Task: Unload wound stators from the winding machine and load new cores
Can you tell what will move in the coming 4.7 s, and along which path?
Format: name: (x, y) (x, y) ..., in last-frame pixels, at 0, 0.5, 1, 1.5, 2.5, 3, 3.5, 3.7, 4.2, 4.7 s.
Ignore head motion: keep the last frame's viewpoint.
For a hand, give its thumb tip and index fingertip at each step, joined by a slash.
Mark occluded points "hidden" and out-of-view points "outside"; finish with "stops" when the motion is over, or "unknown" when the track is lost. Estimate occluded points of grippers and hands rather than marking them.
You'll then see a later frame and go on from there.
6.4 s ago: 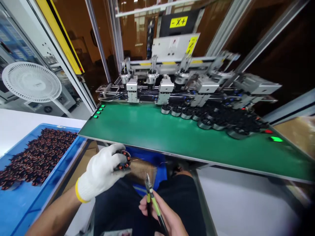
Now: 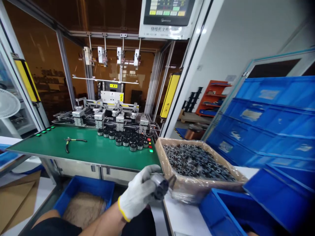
steel stator core: (159, 186) (143, 186) (144, 189) (165, 211) (168, 215) (166, 212) (168, 213) (165, 207) stops
black plastic end cap: hidden hidden hidden (177, 224) (176, 224) (174, 220) (176, 223) (173, 216) (174, 214) (171, 215)
left hand: (156, 182)/(159, 170) (133, 171)/(144, 169) (134, 178)/(143, 173) (168, 232)/(165, 190) outside/(173, 198) outside/(175, 200) outside/(174, 200) outside/(170, 192) (177, 234)/(174, 192) (175, 231)/(173, 195)

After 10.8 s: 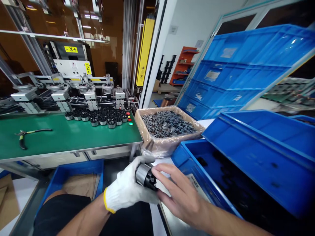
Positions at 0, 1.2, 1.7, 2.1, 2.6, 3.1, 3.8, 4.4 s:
steel stator core: (143, 174) (143, 177) (147, 176) (151, 175) (155, 175) (154, 187) (153, 180) (107, 131)
black plastic end cap: hidden hidden hidden hidden (150, 172) (156, 178) (154, 170) (107, 127)
black plastic end cap: (151, 180) (151, 183) (155, 180) (158, 177) (162, 173) (152, 196) hidden hidden
left hand: (157, 207)/(152, 162) (147, 189)/(146, 160) (174, 179)/(175, 168) unknown
right hand: (161, 184)/(153, 172) (158, 187)/(151, 173) (159, 193)/(155, 179) unknown

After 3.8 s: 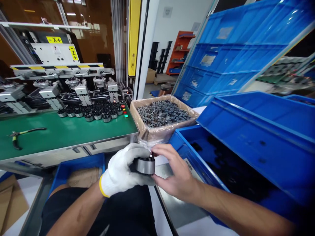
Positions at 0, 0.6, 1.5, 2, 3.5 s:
steel stator core: (146, 166) (101, 125) hidden hidden hidden
black plastic end cap: (147, 157) (100, 120) hidden hidden hidden
left hand: (156, 185)/(150, 155) (104, 132)/(101, 125) (137, 112)/(136, 103) (160, 113)/(157, 110) (150, 187)/(143, 146)
right hand: (155, 168)/(152, 154) (149, 161)/(148, 144) (188, 152)/(187, 154) (205, 157)/(200, 158) (154, 167)/(144, 160)

